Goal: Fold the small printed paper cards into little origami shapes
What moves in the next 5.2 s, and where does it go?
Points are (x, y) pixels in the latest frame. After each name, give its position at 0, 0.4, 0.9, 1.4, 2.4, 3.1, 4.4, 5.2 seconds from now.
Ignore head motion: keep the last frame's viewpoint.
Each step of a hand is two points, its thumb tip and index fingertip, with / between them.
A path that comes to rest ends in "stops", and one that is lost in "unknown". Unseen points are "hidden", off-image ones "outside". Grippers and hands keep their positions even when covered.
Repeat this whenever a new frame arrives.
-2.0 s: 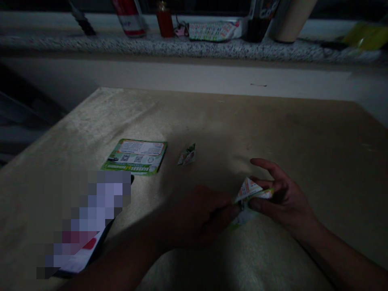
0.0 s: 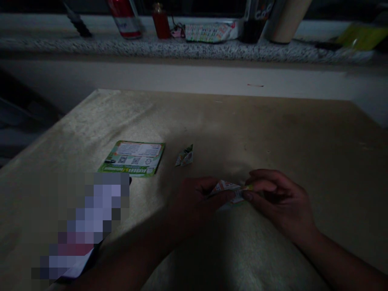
partly folded printed paper card: (230, 192) (229, 191) (229, 192) (229, 192) (229, 194) (233, 202) (234, 204) (237, 195)
left hand: (234, 193)/(228, 199) (231, 192)/(226, 199) (235, 196)/(234, 192) (235, 197)/(235, 192) (236, 200)/(234, 195) (241, 205)/(239, 200) (241, 205)/(238, 200) (241, 206)/(237, 185)
right hand: (246, 193)/(250, 178) (248, 194)/(243, 189) (247, 195)/(244, 188) (247, 196)/(243, 194) (246, 196)/(246, 204) (247, 198)/(263, 215) (249, 200)/(264, 218) (241, 203)/(245, 215)

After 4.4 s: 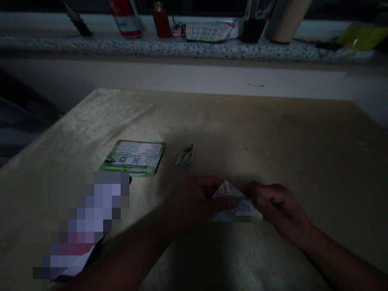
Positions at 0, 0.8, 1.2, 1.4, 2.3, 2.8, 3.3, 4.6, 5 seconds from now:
partly folded printed paper card: (233, 204) (237, 195) (237, 195) (236, 195) (245, 191) (260, 223) (232, 193) (228, 189) (229, 188)
left hand: (241, 205)/(238, 199) (241, 205)/(237, 185) (240, 206)/(237, 185) (240, 207)/(236, 185) (225, 188)/(221, 175) (234, 206)/(234, 186) (209, 198)/(217, 187) (213, 196)/(213, 198) (216, 191)/(213, 194)
right hand: (249, 200)/(263, 217) (241, 203)/(244, 214) (242, 204)/(251, 220) (237, 206)/(243, 215) (248, 198)/(247, 206) (264, 201)/(247, 192) (240, 186)/(237, 176) (244, 200)/(241, 203) (243, 193)/(242, 196)

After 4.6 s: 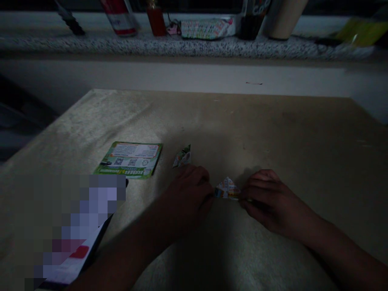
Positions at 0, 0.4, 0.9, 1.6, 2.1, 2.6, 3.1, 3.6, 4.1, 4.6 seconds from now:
left hand: (211, 198)/(212, 199) (215, 193)/(211, 195) (215, 188)/(209, 190) (215, 188)/(208, 191) (216, 189)/(209, 190) (215, 187)/(209, 188) (218, 190)/(210, 190) (222, 190)/(214, 189) stops
right hand: (243, 202)/(240, 205) (242, 194)/(241, 197) (242, 193)/(243, 199) (242, 193)/(242, 198) (241, 194)/(237, 191) (239, 196)/(230, 187) (240, 198)/(229, 189) (238, 196)/(227, 187) (235, 194)/(229, 190) (232, 194)/(228, 189)

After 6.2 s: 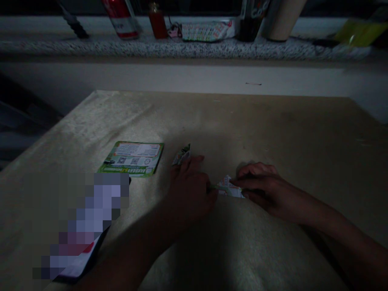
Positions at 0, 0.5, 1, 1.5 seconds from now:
partly folded printed paper card: (229, 188) (228, 189) (233, 188) (232, 181)
left hand: (215, 190)/(208, 194) (204, 190)/(208, 184) (227, 198)/(232, 195) (228, 191)/(232, 190)
right hand: (245, 193)/(227, 184) (249, 194)/(228, 185) (252, 197)/(228, 184) (243, 189)/(233, 184)

